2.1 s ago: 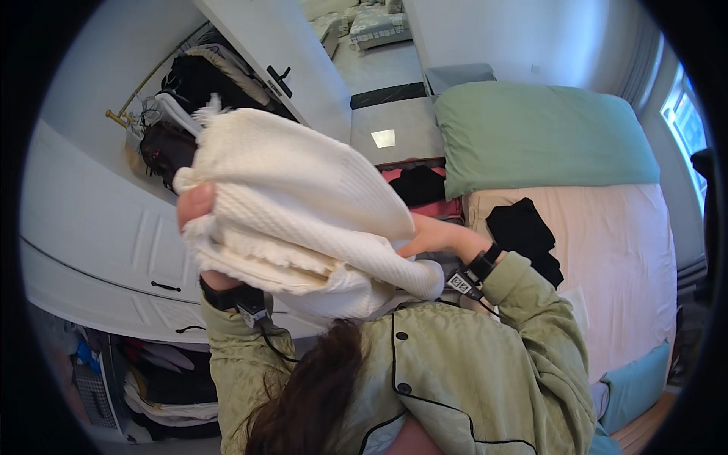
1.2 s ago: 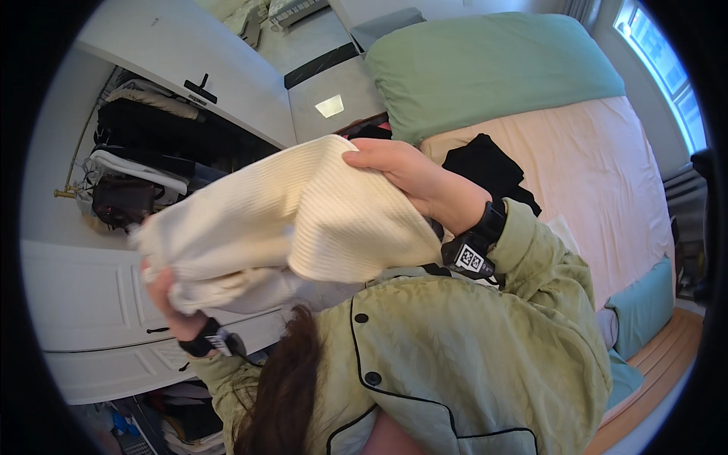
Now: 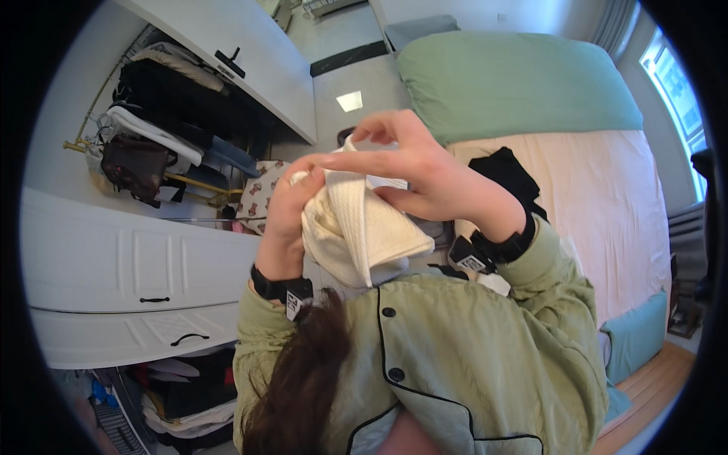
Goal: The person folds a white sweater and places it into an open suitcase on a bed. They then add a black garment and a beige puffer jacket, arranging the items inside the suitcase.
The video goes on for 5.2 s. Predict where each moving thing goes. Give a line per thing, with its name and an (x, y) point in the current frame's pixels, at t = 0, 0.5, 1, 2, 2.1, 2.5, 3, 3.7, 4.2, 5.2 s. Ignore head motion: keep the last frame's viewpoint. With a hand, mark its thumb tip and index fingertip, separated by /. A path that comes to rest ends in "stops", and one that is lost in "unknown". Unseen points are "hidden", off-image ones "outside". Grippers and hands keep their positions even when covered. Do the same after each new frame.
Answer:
cream buttoned cardigan with frayed trim: (355, 222) (354, 193) (351, 212) (359, 214) (362, 211) (382, 204) (465, 179) (558, 172) stops
white ribbed zip-neck sweater: (495, 284) (495, 284) (495, 284) (495, 284) (495, 284) (495, 284) (495, 284) (495, 284) (583, 271) (482, 196)
left hand: (316, 165)/(335, 160) (343, 230)/(339, 178) (295, 220)/(325, 204) (288, 226)/(321, 217) (290, 223)/(321, 216) (240, 177)/(275, 183) (455, 127)/(482, 126) (420, 182)/(425, 197) (443, 199)/(442, 213) (525, 190)/(556, 175)
right hand: (391, 183)/(337, 160) (343, 164)/(338, 142) (354, 144)/(340, 154) (376, 137)/(357, 142) (378, 138)/(359, 141) (512, 169)/(504, 139) (421, 209)/(421, 177) (519, 300)/(524, 316) (526, 296)/(524, 300) (535, 216)/(552, 170)

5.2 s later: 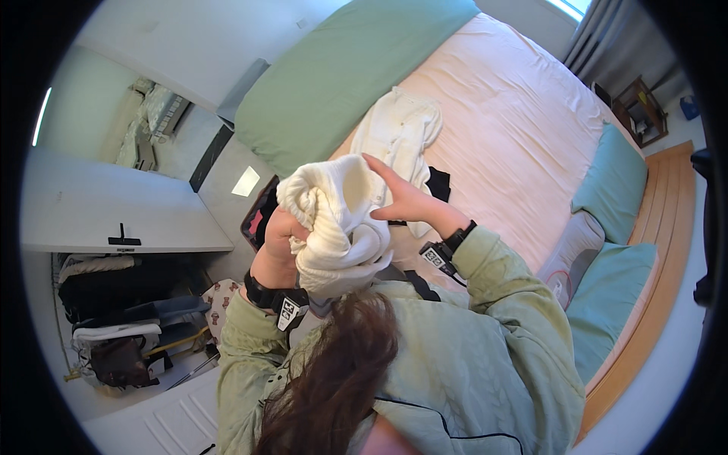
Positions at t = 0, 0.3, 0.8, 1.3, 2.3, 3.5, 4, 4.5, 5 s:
white ribbed zip-neck sweater: (336, 224) (296, 225) (275, 244) (284, 220) (177, 313) (230, 305) (233, 298) (236, 291) (241, 301)
left hand: (302, 236)/(328, 188) (221, 249)/(239, 198) (170, 264)/(186, 230) (237, 243)/(242, 214) (79, 364)/(79, 344) (88, 382)/(90, 364) (93, 379)/(94, 360) (100, 386)/(98, 368) (107, 389)/(103, 371)
right hand: (375, 214)/(362, 158) (332, 207)/(321, 188) (297, 210)/(282, 196) (228, 203)/(227, 180) (295, 249)/(284, 273) (306, 193)/(272, 230) (319, 198)/(277, 221) (309, 206)/(290, 188) (315, 211)/(296, 207)

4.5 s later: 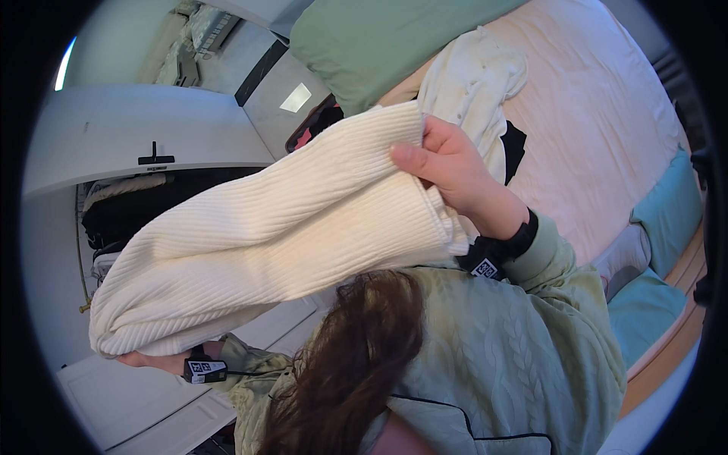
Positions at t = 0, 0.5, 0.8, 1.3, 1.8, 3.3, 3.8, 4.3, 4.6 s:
cream buttoned cardigan with frayed trim: (475, 85) (475, 85) (475, 85) (475, 85) (475, 85) (475, 85) (475, 85) (366, 132) (408, 137)
white ribbed zip-neck sweater: (273, 233) (278, 247) (278, 256) (262, 254) (356, 193) (479, 96) (479, 96) (475, 88) (481, 87)
left hand: (111, 339)/(110, 314) (118, 342)/(115, 317) (122, 341)/(119, 316) (173, 305)/(164, 265) (325, 225)/(303, 191) (298, 267)/(306, 260) (287, 297)/(294, 294) (310, 280)/(317, 279) (313, 252)/(320, 250)
right hand: (393, 150)/(366, 120) (412, 167)/(378, 153) (399, 209)/(381, 192) (378, 262)/(385, 240) (362, 291)/(332, 262) (500, 69)/(509, 46) (471, 173)/(506, 163) (438, 143)/(442, 124) (467, 136)/(468, 130)

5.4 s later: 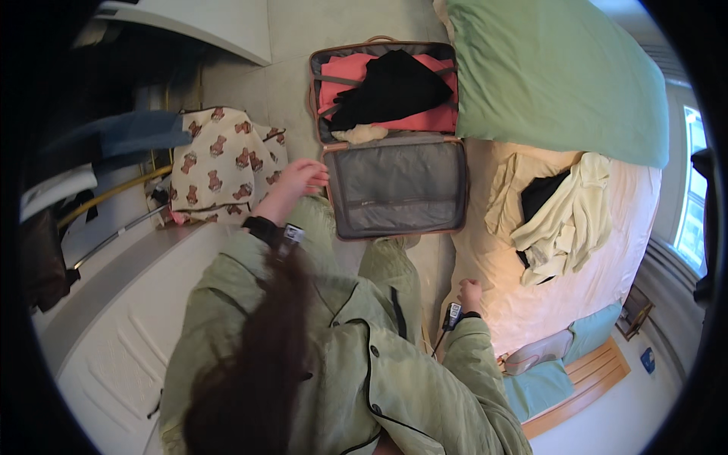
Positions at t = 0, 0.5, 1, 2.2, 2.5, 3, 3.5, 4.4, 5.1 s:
black fabric garment: (392, 89) (392, 89) (397, 88) (558, 244) (499, 185) stops
folded pink garment: (345, 77) (345, 77) (345, 77) (345, 77) (345, 77) (377, 84) (358, 73) (575, 146) (513, 109)
black leather jacket: hidden hidden hidden hidden hidden hidden (391, 64) (391, 64) (379, 98)
left hand: (317, 166)/(323, 170) (344, 140)/(347, 140) (346, 156)/(348, 158) (355, 144)/(358, 147) (351, 147)/(354, 151) (329, 132)/(332, 135) (349, 137)/(352, 141) (369, 144)/(373, 151) (333, 133)/(335, 135)
right hand: (462, 281)/(464, 279) (398, 161)/(415, 159) (381, 101)/(406, 98) (606, 297)/(604, 301) (525, 145)/(525, 142) (405, 125)/(406, 131) (409, 122)/(414, 121) (590, 238)/(585, 231) (404, 125)/(402, 128)

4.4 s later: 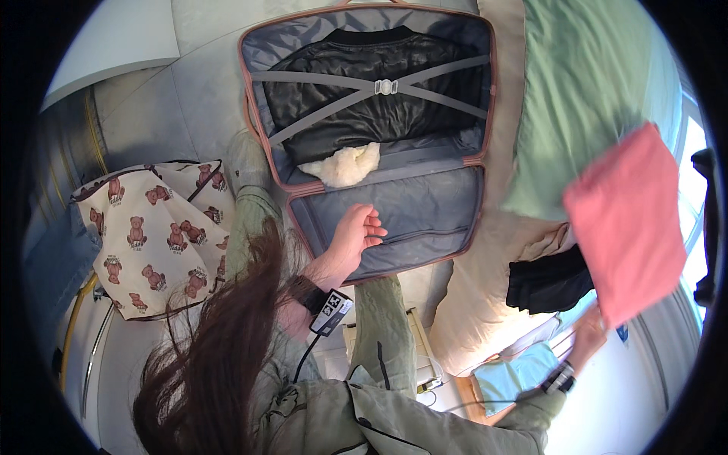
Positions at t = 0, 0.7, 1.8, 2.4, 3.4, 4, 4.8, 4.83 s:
folded pink garment: (626, 222) (594, 190) stops
black leather jacket: (375, 93) (364, 94) (362, 83) (435, 123) stops
cream knit hat with fur brim: (345, 165) (345, 165) (345, 165) (336, 166) (375, 227) (359, 128) stops
left hand: (369, 206)/(374, 214) (306, 199)/(311, 203) (350, 211)/(355, 217) (355, 218)/(359, 223) (366, 234)/(361, 218) (354, 221)/(330, 189) (351, 263)/(335, 237) (351, 263)/(335, 237)
right hand: (609, 320)/(605, 307) (396, 127)/(391, 126) (404, 76)/(399, 68) (343, 158)/(354, 147) (377, 277)/(377, 243) (336, 229)/(335, 213) (463, 157)/(467, 157) (463, 157)/(467, 157)

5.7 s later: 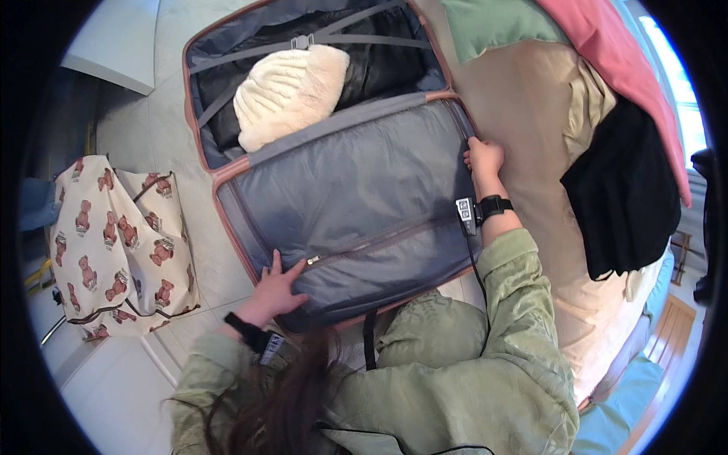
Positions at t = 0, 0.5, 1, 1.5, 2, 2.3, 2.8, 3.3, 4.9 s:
grey zippered suitcase divider: (353, 210) (357, 224) (356, 222) (358, 222) (303, 242) (306, 240) (284, 256) (202, 320) (316, 238)
left hand: (306, 299)/(299, 258) (158, 203)/(164, 197) (244, 250)/(247, 245) (247, 241)/(254, 240) (255, 239)/(262, 241) (257, 249)/(263, 251) (243, 263)/(249, 264) (246, 273)/(253, 277) (116, 207)/(116, 212)
right hand: (471, 140)/(469, 148) (493, 230)/(492, 235) (488, 243)/(491, 240) (476, 274)/(480, 275) (319, 323)/(323, 329) (310, 316)/(311, 323) (302, 319)/(313, 330) (125, 367)/(137, 356) (314, 300)/(314, 298)

